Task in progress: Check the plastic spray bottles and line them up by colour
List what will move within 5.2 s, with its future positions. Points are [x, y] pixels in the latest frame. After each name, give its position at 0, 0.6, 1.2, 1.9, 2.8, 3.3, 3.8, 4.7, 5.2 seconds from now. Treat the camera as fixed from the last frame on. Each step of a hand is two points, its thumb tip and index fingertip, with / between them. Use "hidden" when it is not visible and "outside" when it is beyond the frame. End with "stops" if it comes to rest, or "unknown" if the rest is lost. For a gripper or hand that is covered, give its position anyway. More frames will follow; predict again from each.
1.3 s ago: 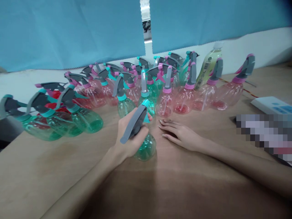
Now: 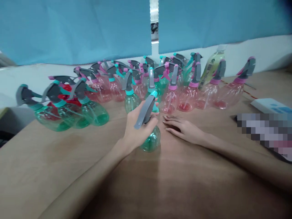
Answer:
green spray bottle with grey and teal trigger: [149, 125] [111, 140] [108, 117] [112, 106] [112, 102] stops
green spray bottle with grey and teal trigger: [131, 97] [131, 97] [131, 97] [131, 97] [131, 97] [131, 100] [134, 105] [160, 135] [161, 135]
left hand: [154, 118]/[158, 102] [119, 128]/[107, 110] [97, 131]/[88, 121] [104, 135]/[102, 129] [108, 136]/[107, 130] [108, 134]/[107, 129] [117, 134]/[116, 129] [166, 122]/[168, 108] [165, 123]/[170, 113]
right hand: [168, 130]/[162, 125] [119, 167]/[114, 134] [105, 130]/[110, 112] [111, 116]/[115, 98] [130, 107]/[136, 91] [127, 107]/[136, 91] [129, 114]/[138, 99] [165, 158]/[162, 129] [171, 141]/[165, 126]

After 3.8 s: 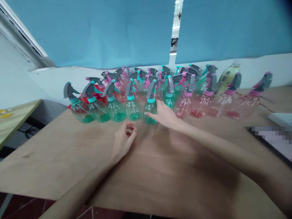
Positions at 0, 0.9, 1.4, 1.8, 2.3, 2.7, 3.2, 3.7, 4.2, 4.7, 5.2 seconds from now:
green spray bottle with grey and teal trigger: [151, 106] [177, 132] [179, 131] [182, 128] [181, 127] [183, 128] [186, 131] [189, 133] stops
left hand: [136, 129]/[135, 125] [184, 121]/[186, 109] [183, 121]/[188, 114] [187, 119]/[192, 110] [185, 119]/[189, 111] [188, 121]/[192, 114] [189, 124]/[193, 122] [192, 126]/[195, 123] [192, 125]/[198, 116] [190, 126]/[194, 114] [190, 126]/[192, 124]
right hand: [147, 113]/[154, 101] [180, 152]/[178, 128] [184, 141]/[178, 127] [183, 137]/[177, 127] stops

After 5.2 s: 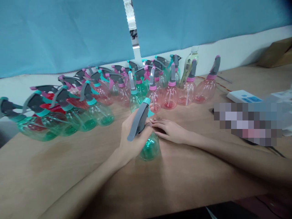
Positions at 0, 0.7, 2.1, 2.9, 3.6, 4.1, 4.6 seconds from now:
left hand: [148, 125]/[149, 124] [149, 125]/[148, 123] [152, 123]/[153, 118] [153, 122]/[150, 122] [154, 122]/[154, 114] [153, 122]/[152, 117] [152, 126]/[148, 127]

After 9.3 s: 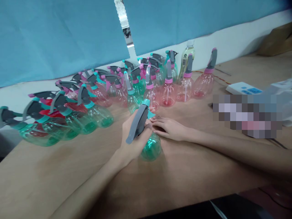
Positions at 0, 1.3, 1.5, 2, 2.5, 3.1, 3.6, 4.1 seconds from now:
green spray bottle with grey and teal trigger: [146, 134] [146, 135] [146, 135] [147, 135] [148, 136] [133, 149] [120, 154] [112, 148]
left hand: [150, 125]/[147, 125] [149, 127]/[144, 129] [149, 128]/[143, 130] [152, 125]/[150, 125] [151, 125]/[154, 110] [136, 133]/[135, 115] [127, 135]/[116, 120] [119, 133]/[106, 116]
right hand: [154, 134]/[150, 127] [154, 133]/[149, 126] [154, 134]/[150, 126] [154, 134]/[150, 127] [154, 133]/[150, 127] [162, 146]/[154, 135] [134, 184]/[123, 139] [113, 170]/[114, 135]

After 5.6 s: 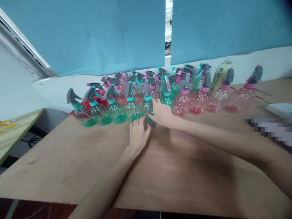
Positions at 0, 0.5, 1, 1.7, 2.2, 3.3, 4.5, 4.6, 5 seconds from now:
green spray bottle with grey and teal trigger: [167, 97] [167, 97] [167, 97] [166, 98] [167, 101] [189, 133] [184, 122] stops
left hand: [147, 125]/[148, 117] [148, 127]/[150, 122] [153, 129]/[156, 124] [160, 130]/[161, 127] [163, 131]/[163, 129] [197, 119]/[197, 109] [190, 115]/[195, 106] [190, 115]/[194, 106] [190, 114]/[194, 109]
right hand: [148, 113]/[152, 99] [147, 111]/[153, 97] [173, 104]/[175, 99] [160, 102]/[169, 89] [161, 106]/[167, 96] [183, 158]/[182, 125] [185, 128]/[178, 123] stops

